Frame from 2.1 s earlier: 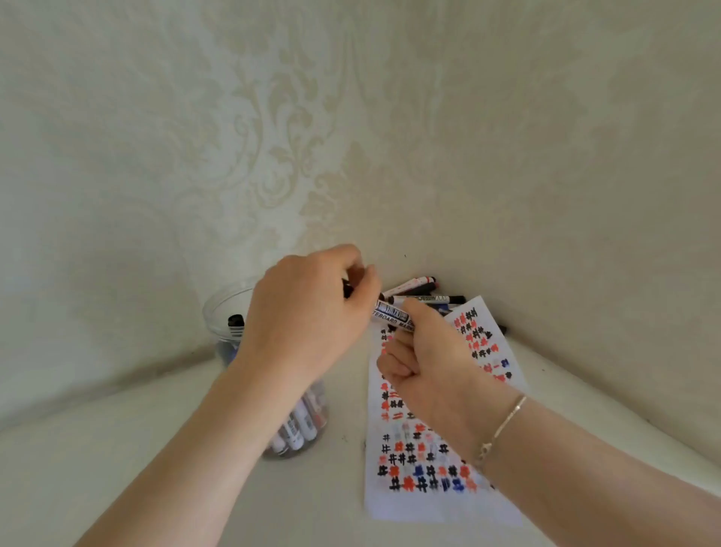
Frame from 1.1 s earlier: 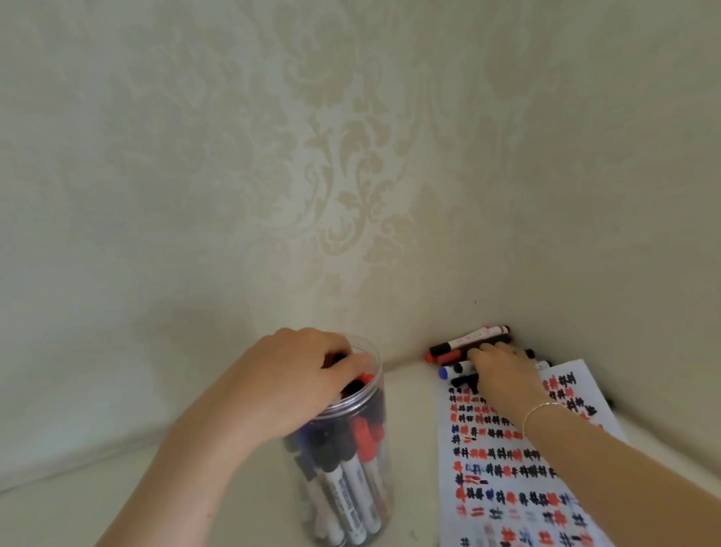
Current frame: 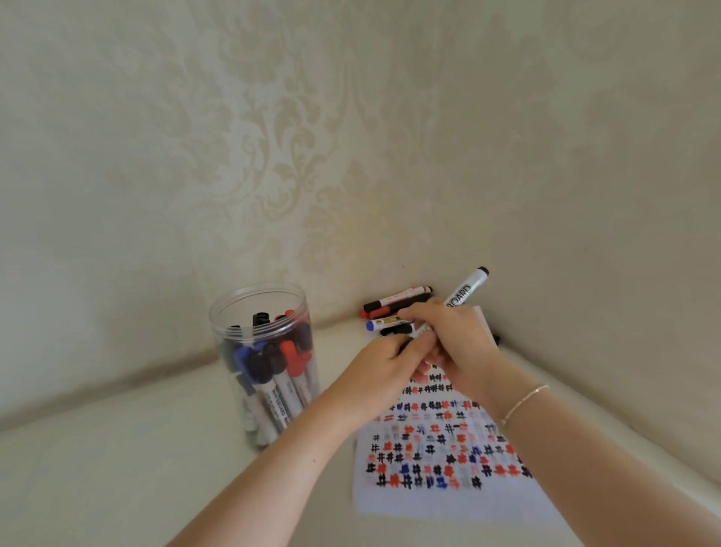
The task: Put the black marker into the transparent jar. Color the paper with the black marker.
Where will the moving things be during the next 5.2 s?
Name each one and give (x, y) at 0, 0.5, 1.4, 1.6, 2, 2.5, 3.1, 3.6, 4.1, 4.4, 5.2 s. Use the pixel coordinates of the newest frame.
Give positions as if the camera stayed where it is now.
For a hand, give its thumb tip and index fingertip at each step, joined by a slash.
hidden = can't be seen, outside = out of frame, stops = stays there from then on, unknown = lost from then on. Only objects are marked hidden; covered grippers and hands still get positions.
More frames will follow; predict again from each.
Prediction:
black whiteboard marker with large lettering: (447, 306) (524, 270) (533, 429) (528, 428) (526, 429) (524, 428) (542, 394) (484, 376) (446, 369) (426, 381) (322, 205)
black marker cap: (407, 342) (406, 361) (406, 391) (407, 393) (409, 392) (410, 393) (419, 385) (421, 393) (405, 392) (376, 393) (258, 176)
left hand: (434, 330)/(440, 361) (394, 333)/(399, 382) (428, 386)/(417, 406) (428, 386)/(416, 407) (429, 387)/(417, 405) (429, 388)/(416, 407) (430, 393)/(435, 378) (442, 399)/(438, 386) (427, 387)/(428, 393) (409, 363)/(403, 402) (305, 159)/(258, 152)
right hand: (399, 316)/(413, 323) (487, 270)/(504, 275) (497, 431)/(511, 439) (495, 432)/(509, 439) (494, 437)/(512, 447) (496, 438)/(514, 449) (476, 370)/(487, 379) (450, 357)/(457, 365) (467, 327)/(467, 338) (447, 351)/(455, 370) (390, 303)/(387, 302)

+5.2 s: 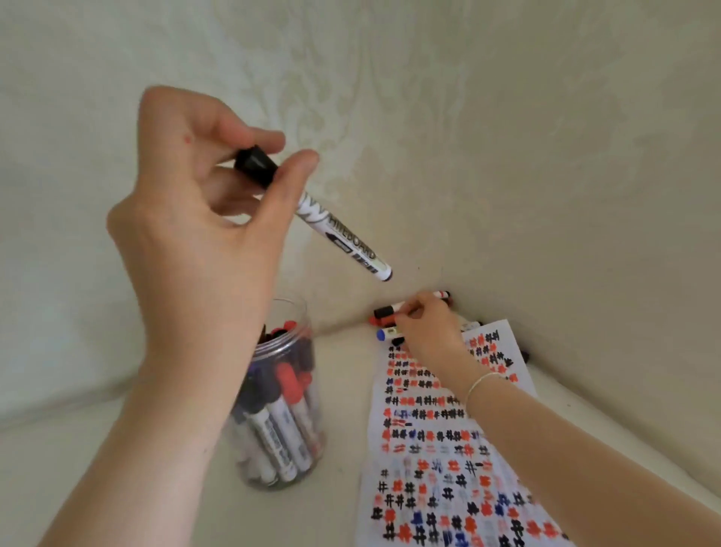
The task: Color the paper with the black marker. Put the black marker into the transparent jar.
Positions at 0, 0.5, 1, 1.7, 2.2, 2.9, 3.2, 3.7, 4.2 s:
black whiteboard marker with large lettering: (319, 218) (228, 239) (270, 281) (262, 258) (256, 277) (249, 262) (243, 264) (226, 276) (244, 274)
black marker cap: (256, 166) (182, 180) (276, 231) (256, 204) (255, 222) (245, 197) (235, 198) (209, 195) (238, 208)
white and gold blue marker: (394, 333) (386, 329) (353, 303) (354, 307) (356, 311) (347, 302) (334, 285) (305, 286) (306, 284)
blue marker cap: hidden hidden hidden hidden (371, 363) (358, 345) (373, 320) hidden hidden
left hand: (307, 144)/(242, 133) (218, 158)/(187, 155) (296, 241)/(283, 221) (266, 216)/(260, 191) (265, 230)/(260, 211) (254, 208)/(250, 180) (244, 208)/(238, 181) (221, 200)/(218, 182) (249, 214)/(246, 197)
right hand: (405, 313)/(401, 312) (391, 329)/(378, 315) (341, 306)/(343, 292) (336, 302)/(339, 298) (337, 294)/(338, 293) (321, 277)/(322, 279) (290, 308)/(277, 288) (294, 319)/(279, 326) (290, 317)/(284, 309)

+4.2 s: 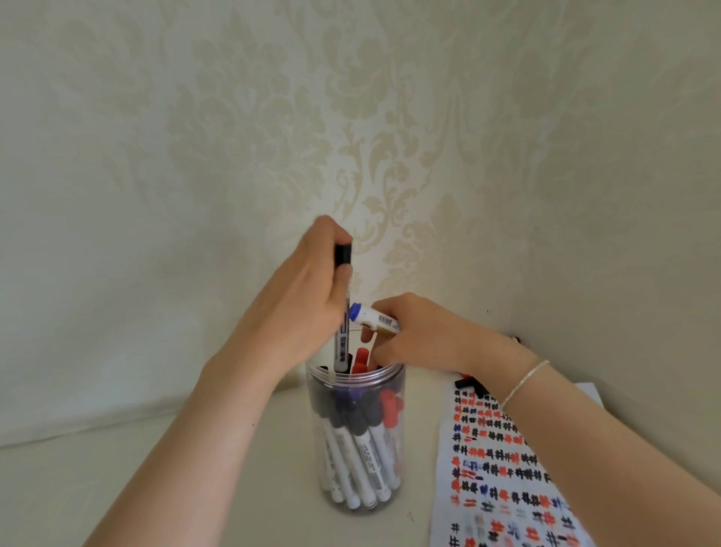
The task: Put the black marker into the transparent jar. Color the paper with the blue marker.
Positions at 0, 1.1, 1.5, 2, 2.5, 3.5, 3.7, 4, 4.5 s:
white and gold blue marker: (390, 324) (522, 346) (560, 409) (591, 436) (670, 492) (664, 537) (655, 536) (656, 537) (664, 537)
blue marker cap: hidden (495, 372) (521, 431) (545, 469) (543, 481) (531, 474) stops
left hand: (350, 260)/(351, 246) (528, 385)/(497, 366) (567, 435)/(529, 465) (580, 445)/(539, 482) outside/(537, 501) (586, 540)/(525, 487) (584, 541)/(526, 490) (585, 540)/(524, 487) (584, 540)/(526, 492)
right hand: (373, 354)/(370, 346) (494, 333)/(508, 349) (510, 410)/(530, 413) (548, 409)/(573, 432) (599, 467)/(611, 482) (617, 532)/outside (614, 530)/outside (608, 529)/outside (613, 523)/outside

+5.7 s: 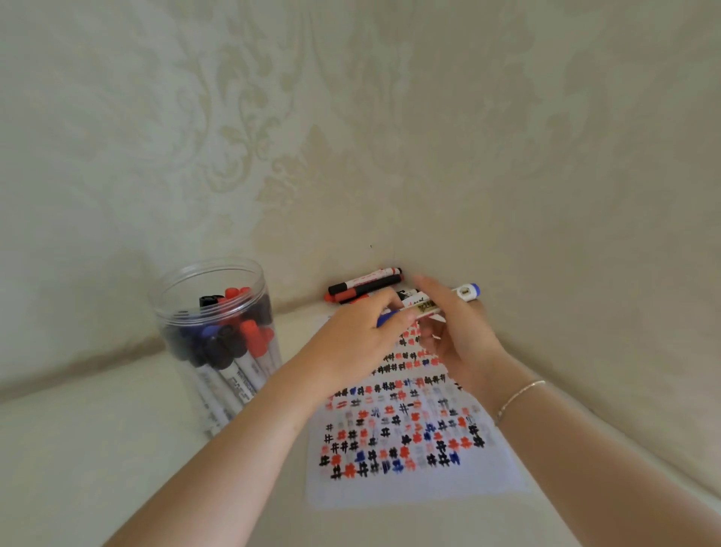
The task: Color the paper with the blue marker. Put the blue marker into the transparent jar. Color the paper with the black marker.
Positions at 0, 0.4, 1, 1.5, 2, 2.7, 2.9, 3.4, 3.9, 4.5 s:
white and gold blue marker: (429, 306) (402, 299) (301, 243) (173, 171) (223, 286) hidden hidden hidden hidden hidden
blue marker cap: (386, 318) (337, 282) (237, 209) (115, 119) (221, 251) hidden hidden hidden hidden hidden
white-barrelled black marker with small print: (388, 308) (388, 308) (388, 308) (388, 308) (388, 299) (330, 275) (358, 300) (412, 315) (449, 300) (497, 389)
black marker cap: hidden hidden hidden hidden hidden (319, 262) (334, 283) (378, 342) (356, 349) (399, 387)
left hand: (419, 305)/(412, 322) (387, 277)/(368, 324) (372, 233)/(347, 256) (144, 119)/(124, 81) (238, 247)/(233, 247) (299, 222)/(334, 185) (329, 276)/(347, 266) (402, 339)/(397, 360) (387, 345)/(381, 372) (442, 433)/(395, 412)
right hand: (409, 278)/(421, 297) (408, 283)/(416, 288) (357, 272)/(369, 274) (333, 265)/(329, 262) (359, 309)/(350, 300) (308, 269)/(301, 253) (341, 311)/(338, 309) (365, 310)/(377, 332) (404, 296)/(420, 312) (462, 399)/(481, 407)

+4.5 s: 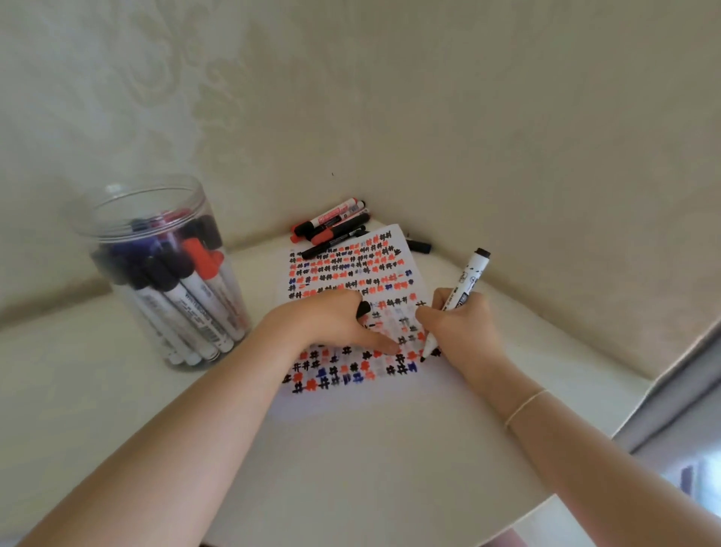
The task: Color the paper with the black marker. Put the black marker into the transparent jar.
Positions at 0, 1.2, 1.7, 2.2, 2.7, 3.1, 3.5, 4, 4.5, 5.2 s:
white-barrelled black marker with small print: (456, 302) (448, 307) (468, 290) (440, 240) (398, 229) (355, 225) (238, 93) (37, 110) (56, 149) hidden
black marker cap: (363, 309) (365, 309) (360, 302) (361, 277) (341, 258) (289, 174) (211, 48) (61, 55) (78, 114) hidden
red marker cap: (322, 237) (322, 237) (322, 237) (322, 237) (322, 237) hidden hidden hidden hidden (317, 257)
left hand: (403, 345)/(359, 332) (403, 347)/(355, 333) (392, 314)/(362, 324) (383, 288)/(387, 284) (369, 242)/(374, 267) (335, 198)/(320, 258) (225, 32)/(178, 8) (91, 71)/(64, 32) (118, 133)/(77, 109) (159, 215)/(164, 215)
right hand: (423, 315)/(440, 318) (421, 321)/(441, 325) (417, 296)/(439, 304) (400, 232)/(405, 250) (343, 227)/(357, 240) (367, 210)/(372, 217) (266, 127)/(259, 144) (172, 184)/(150, 190) (160, 178)/(142, 192) (325, 242)/(312, 226)

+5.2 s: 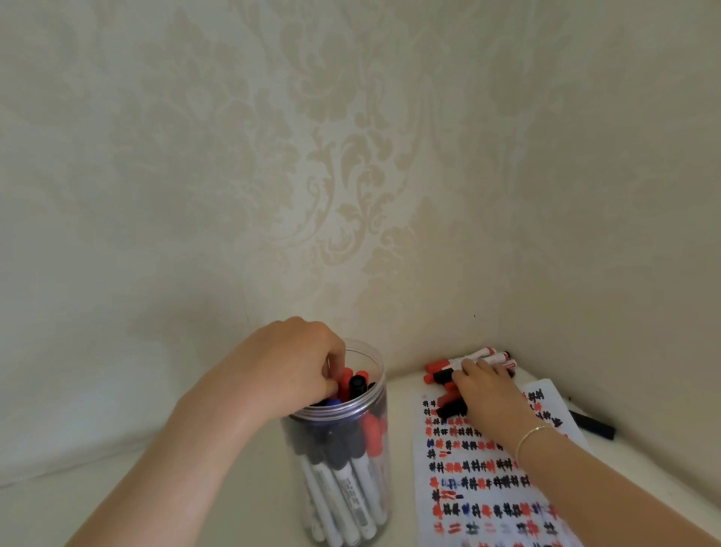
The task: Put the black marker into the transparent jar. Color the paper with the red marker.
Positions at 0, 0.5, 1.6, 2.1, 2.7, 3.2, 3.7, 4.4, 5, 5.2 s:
dark-barrelled red marker: (473, 387) (463, 396) (583, 377) (670, 469) outside outside outside outside outside outside
red marker cap: (448, 397) (438, 403) (503, 427) (543, 477) (581, 524) (586, 532) (589, 532) (589, 534) (593, 539) (575, 505)
left hand: (338, 377)/(341, 376) (351, 370)/(344, 374) (583, 441)/(546, 457) outside outside outside/(562, 531) outside/(562, 526) outside/(558, 533) outside (631, 530)/(591, 545)
right hand: (467, 392)/(451, 370) (452, 392)/(431, 372) (486, 389)/(511, 418) (570, 460)/(605, 506) (640, 543)/outside outside outside outside (665, 523)/outside (686, 457)/(714, 495)

